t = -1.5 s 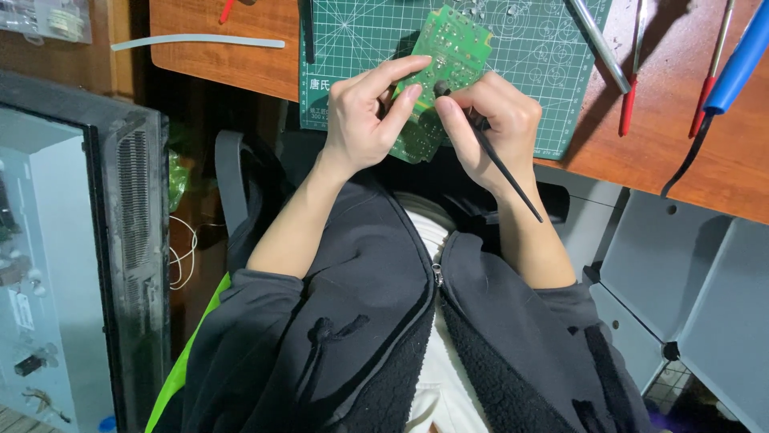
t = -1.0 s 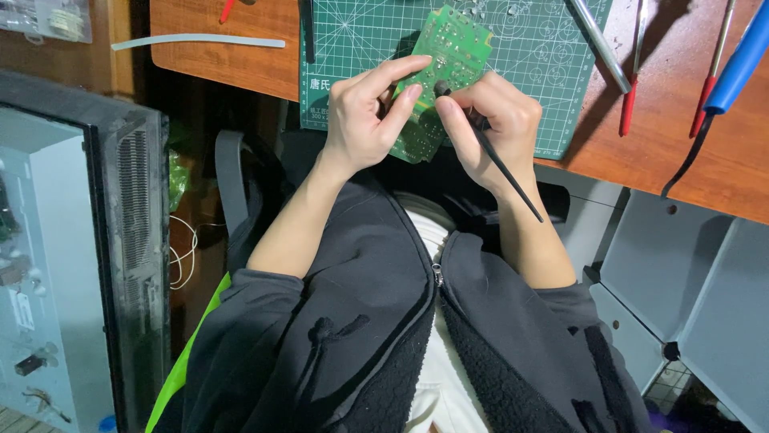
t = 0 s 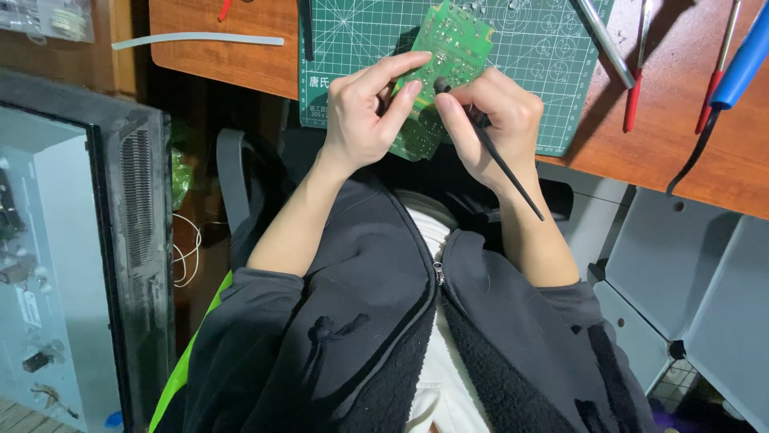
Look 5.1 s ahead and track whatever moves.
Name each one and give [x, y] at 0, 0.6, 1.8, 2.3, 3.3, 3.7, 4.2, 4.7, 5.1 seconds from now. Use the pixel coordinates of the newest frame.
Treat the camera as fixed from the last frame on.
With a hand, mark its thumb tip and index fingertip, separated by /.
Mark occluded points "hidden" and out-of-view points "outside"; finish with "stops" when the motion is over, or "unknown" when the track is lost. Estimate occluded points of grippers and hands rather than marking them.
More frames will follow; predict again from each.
thin black brush: [491, 149] [490, 149] [492, 149] [492, 148] [491, 149] [493, 148] [493, 147] [503, 143] [518, 141]
right hand: [441, 94]/[448, 113] [442, 93]/[447, 114] [441, 93]/[448, 112] [442, 93]/[447, 112] [440, 93]/[446, 112] [443, 91]/[448, 110] [445, 93]/[448, 108] [455, 97]/[445, 125] [504, 108]/[447, 113]

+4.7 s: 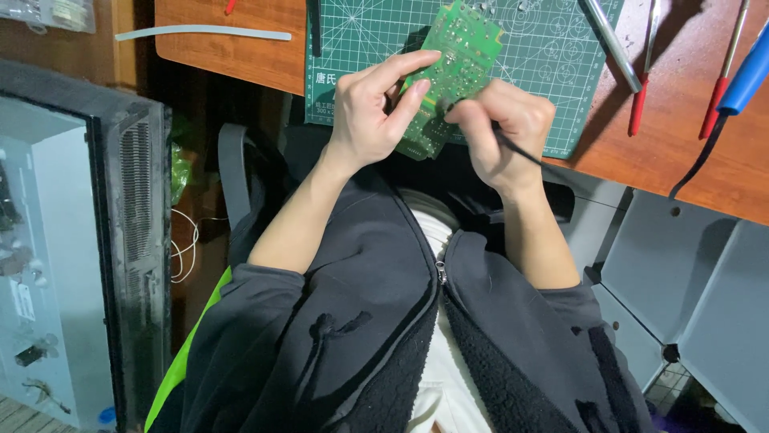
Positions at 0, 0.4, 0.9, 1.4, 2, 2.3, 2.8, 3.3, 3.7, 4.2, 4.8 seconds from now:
green circuit board: [443, 79] [444, 80] [444, 81] [441, 82] [440, 87] [441, 89] [436, 89] [434, 90] [431, 89] [446, 88] [443, 95]
thin black brush: [509, 144] [526, 143] [523, 138] [544, 114] [538, 116] [541, 119] [547, 127] [544, 127] [544, 122] [543, 121] [546, 127]
left hand: [423, 82]/[436, 59] [424, 83]/[434, 58] [425, 83]/[436, 58] [424, 83]/[435, 58] [426, 87]/[436, 57] [426, 84]/[431, 48] [424, 77]/[434, 35] [416, 71]/[436, 34] [418, 93]/[417, 28] [445, 137]/[447, 56] [434, 111]/[446, 49]
right hand: [463, 97]/[452, 126] [514, 109]/[454, 113] [510, 96]/[458, 100] [521, 67]/[518, 98] [533, 75]/[505, 94] [540, 76]/[501, 100] [557, 85]/[501, 109] [548, 80]/[498, 116] [553, 83]/[508, 104] [558, 81]/[501, 98] [569, 85]/[498, 117]

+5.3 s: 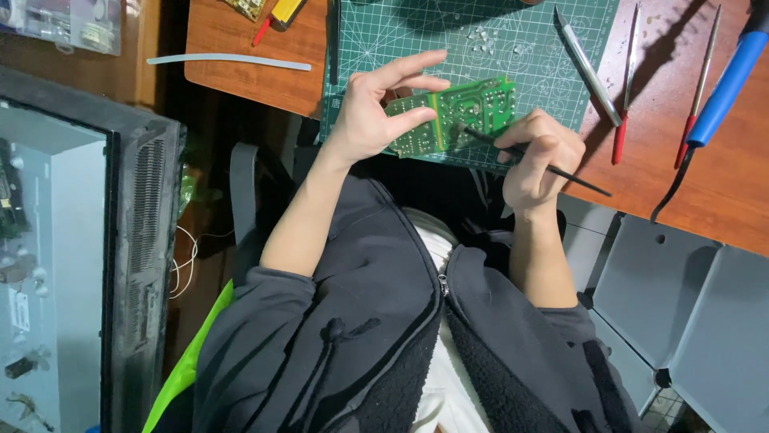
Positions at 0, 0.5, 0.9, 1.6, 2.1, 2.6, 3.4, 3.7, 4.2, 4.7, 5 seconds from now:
thin black brush: [536, 162] [542, 159] [545, 157] [543, 154] [549, 153] [546, 147] [552, 149] [549, 149] [547, 152] [554, 155] [553, 157]
left hand: [437, 110]/[439, 56] [435, 107]/[443, 66] [438, 116]/[444, 67] [445, 129]/[451, 91] [433, 101]/[441, 77] [429, 96]/[438, 77] [440, 106]/[444, 91] [437, 102]/[443, 85] [435, 100]/[441, 80] [435, 100]/[441, 82] [435, 99]/[441, 90]
right hand: [552, 138]/[498, 146] [565, 139]/[501, 151] [572, 140]/[505, 146] [556, 132]/[504, 143] [552, 112]/[503, 142] [546, 110]/[507, 130] [550, 107]/[506, 138] [560, 111]/[509, 126] [551, 112]/[501, 135] [563, 118]/[509, 142] [558, 120]/[507, 151]

